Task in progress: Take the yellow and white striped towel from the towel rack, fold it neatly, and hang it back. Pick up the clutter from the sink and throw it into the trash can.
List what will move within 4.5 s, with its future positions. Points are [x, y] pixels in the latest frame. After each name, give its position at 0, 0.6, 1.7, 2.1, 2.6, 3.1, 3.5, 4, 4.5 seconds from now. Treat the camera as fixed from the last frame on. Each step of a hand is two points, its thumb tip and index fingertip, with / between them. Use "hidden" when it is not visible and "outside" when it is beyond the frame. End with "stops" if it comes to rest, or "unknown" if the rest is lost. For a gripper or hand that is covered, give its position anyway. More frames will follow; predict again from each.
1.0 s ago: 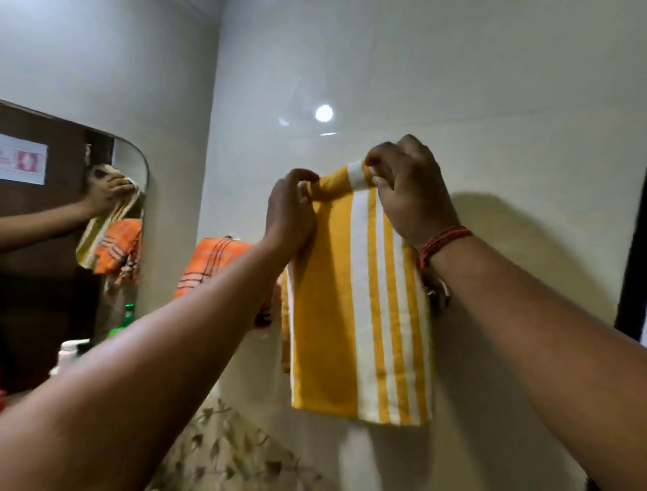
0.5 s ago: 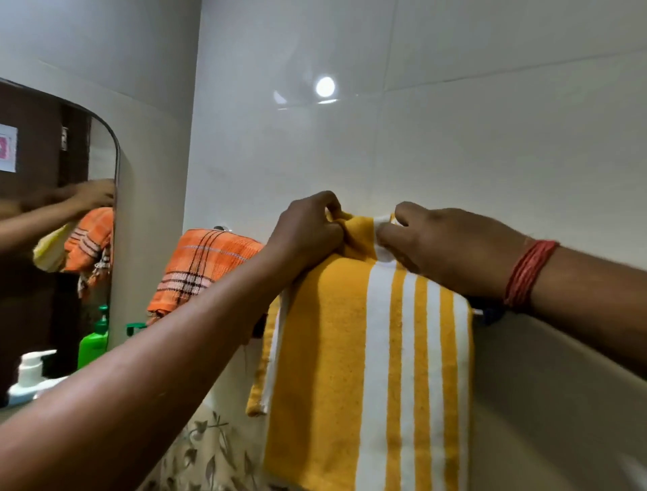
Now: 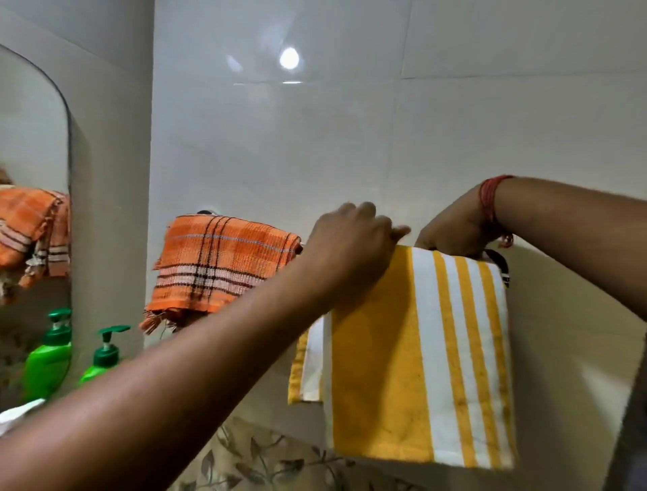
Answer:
yellow and white striped towel: [409, 354] [382, 339] [462, 353] [462, 353] hidden hidden hidden hidden hidden
left hand: [401, 217]/[379, 232] [390, 215]/[372, 227] [314, 255]/[312, 219] outside/[38, 447] outside outside outside unknown
right hand: [443, 277]/[438, 288] [366, 274]/[394, 262] [339, 285]/[335, 235] [151, 468]/[149, 390] outside outside outside unknown

